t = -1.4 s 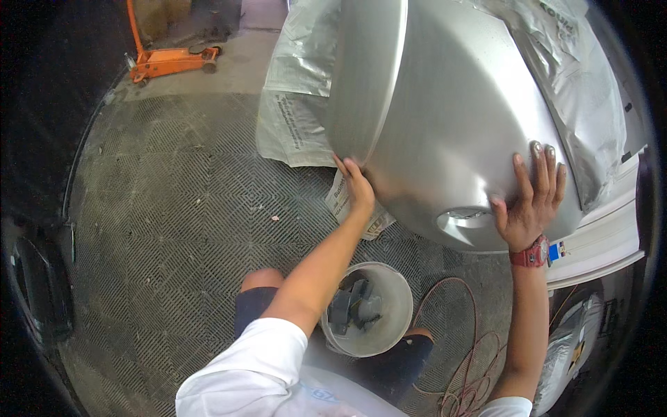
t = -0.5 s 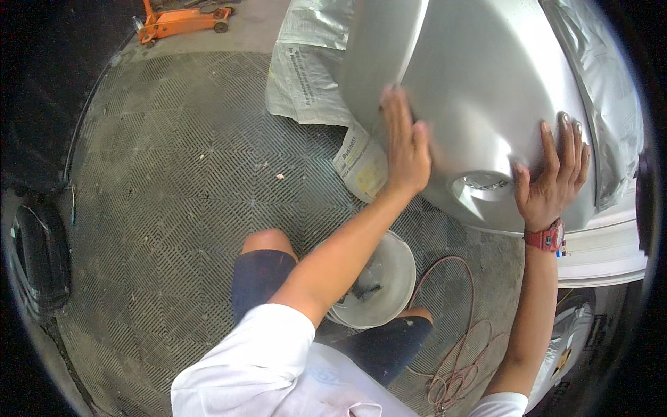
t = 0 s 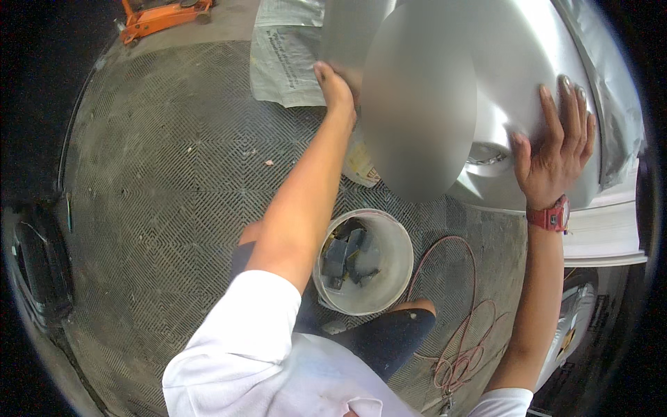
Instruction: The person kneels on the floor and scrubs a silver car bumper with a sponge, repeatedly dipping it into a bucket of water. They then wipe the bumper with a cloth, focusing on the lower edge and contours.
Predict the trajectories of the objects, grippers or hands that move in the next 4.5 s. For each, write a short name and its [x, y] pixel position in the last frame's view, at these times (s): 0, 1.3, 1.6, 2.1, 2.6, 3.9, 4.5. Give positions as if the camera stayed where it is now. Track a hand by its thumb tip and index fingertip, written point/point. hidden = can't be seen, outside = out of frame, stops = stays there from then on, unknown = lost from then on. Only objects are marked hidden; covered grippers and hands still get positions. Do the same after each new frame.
dark sanding sponge: [325, 73] [378, 86] [398, 117] [448, 86] [365, 236] [371, 244] [514, 165]
left hand: [317, 62]/[324, 64] [413, 127]/[384, 87] [425, 144]/[396, 106] [466, 137]/[464, 81] [364, 258]/[367, 237] [339, 240]/[348, 226] [341, 238]/[348, 227]
right hand: [515, 131]/[540, 86] [506, 127]/[532, 85] [506, 140]/[530, 86] [480, 277]/[498, 240] [366, 233]/[367, 225] [376, 253]/[373, 243] [484, 207]/[507, 164]

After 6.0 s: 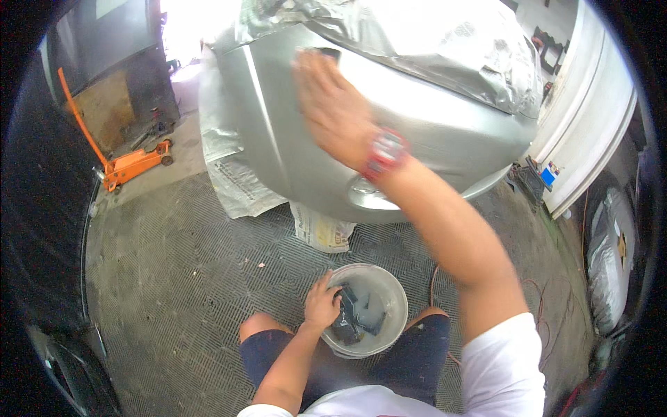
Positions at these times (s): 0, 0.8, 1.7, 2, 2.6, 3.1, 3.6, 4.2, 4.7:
dark sanding sponge: [323, 60] [472, 133] [455, 185] [400, 182] [435, 198] [360, 214] [366, 209] [360, 208] [347, 203]
right hand: [308, 112]/[295, 75] [450, 133]/[478, 120] [440, 191]/[467, 174] [400, 200]/[396, 176] [432, 214]/[423, 196] [360, 244]/[349, 210] [369, 236]/[358, 206] [363, 232]/[347, 212] [345, 232]/[336, 201]

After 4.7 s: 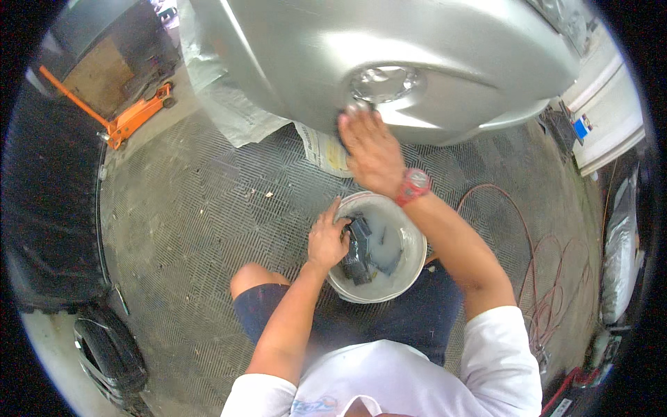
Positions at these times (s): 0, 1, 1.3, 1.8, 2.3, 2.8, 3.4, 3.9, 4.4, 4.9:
dark sanding sponge: [352, 118] [388, 123] [404, 127] [439, 131] [524, 82] [442, 94] [367, 7] outside outside [483, 32]
right hand: [352, 154]/[337, 116] [382, 154]/[371, 123] [404, 151]/[392, 127] [424, 144]/[429, 117] [502, 78]/[541, 81] [428, 120]/[429, 88] [347, 81]/[343, 8] [361, 23]/outside [306, 19]/outside [454, 29]/[493, 0]

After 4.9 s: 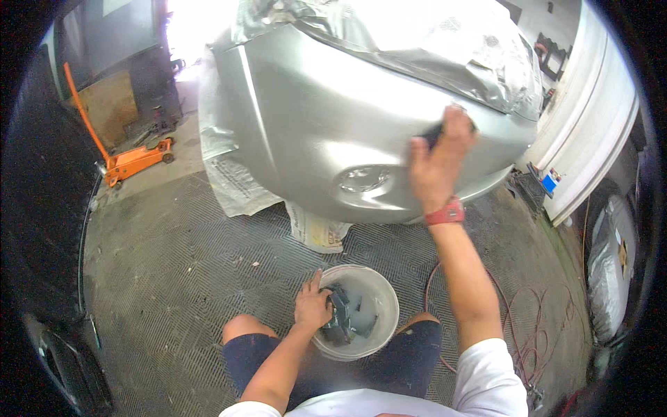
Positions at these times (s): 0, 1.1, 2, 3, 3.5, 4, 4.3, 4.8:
dark sanding sponge: [440, 132] [291, 98] [310, 70] [249, 122] [255, 177] [296, 210] [369, 222] [319, 201]
left hand: [328, 305]/[329, 293] [321, 97]/[277, 71] [325, 68]/[295, 44] [264, 120]/[242, 108] [252, 171]/[248, 170] [290, 206]/[311, 195] [360, 217]/[360, 222] [330, 199]/[304, 179]
right hand: [419, 132]/[449, 105] [361, 313]/[368, 300] [366, 315]/[375, 317] [374, 314]/[379, 314] [372, 313]/[377, 313] [370, 312]/[377, 312] [371, 320]/[376, 313] [366, 307]/[371, 310]

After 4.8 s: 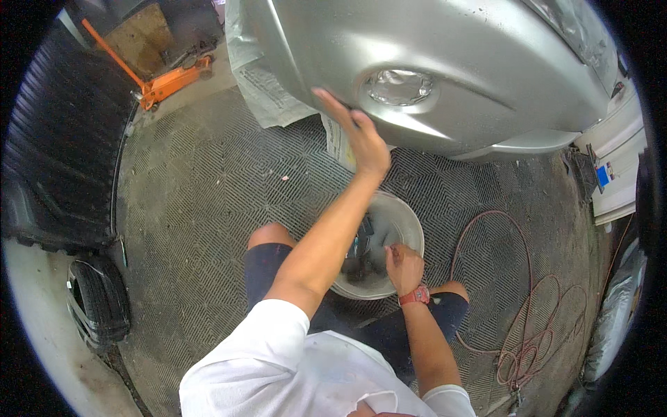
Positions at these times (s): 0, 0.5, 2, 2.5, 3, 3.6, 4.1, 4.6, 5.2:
dark sanding sponge: [344, 112] [334, 112] [524, 126] [441, 100] [350, 60] [375, 119] [397, 86] [438, 148] [447, 154]
left hand: [357, 109]/[329, 85] [344, 110]/[308, 91] [357, 233]/[355, 213] [359, 239]/[353, 221] [358, 239]/[352, 221] [358, 240]/[356, 218] [357, 237]/[354, 218] [351, 237]/[346, 219] [344, 238]/[340, 211]
right hand: [388, 244]/[393, 249] [385, 248]/[391, 250] [501, 107]/[542, 114] [408, 118]/[428, 85] [334, 99]/[342, 49] [343, 136]/[372, 109] [387, 84]/[406, 67] [422, 140]/[454, 146] [440, 154]/[444, 155]

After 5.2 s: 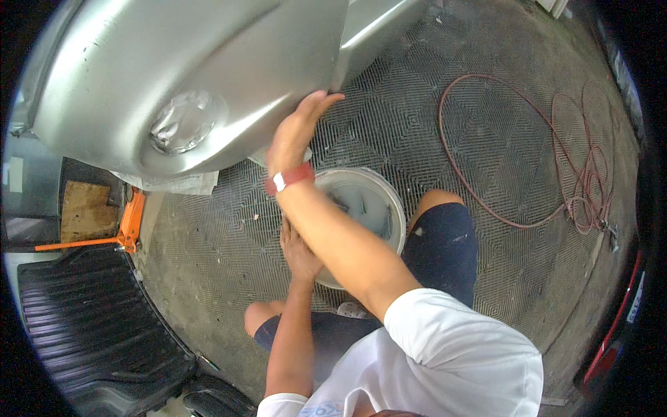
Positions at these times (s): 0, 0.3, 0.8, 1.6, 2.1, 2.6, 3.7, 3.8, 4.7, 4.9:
dark sanding sponge: [325, 97] outside outside hidden outside outside outside hidden outside outside
white plastic bucket: [349, 226] [349, 226] [349, 226] [370, 209] [360, 216] [365, 216] [379, 194] stops
left hand: [325, 238]/[303, 218] [330, 235]/[316, 224] [312, 228]/[306, 223] [341, 216]/[336, 209] [320, 223]/[288, 217] [322, 223]/[295, 237] [345, 195]/[308, 201] [348, 189]/[311, 195] [343, 200]/[309, 205] [346, 195]/[311, 200]
right hand: [308, 111]/[331, 96] outside unknown

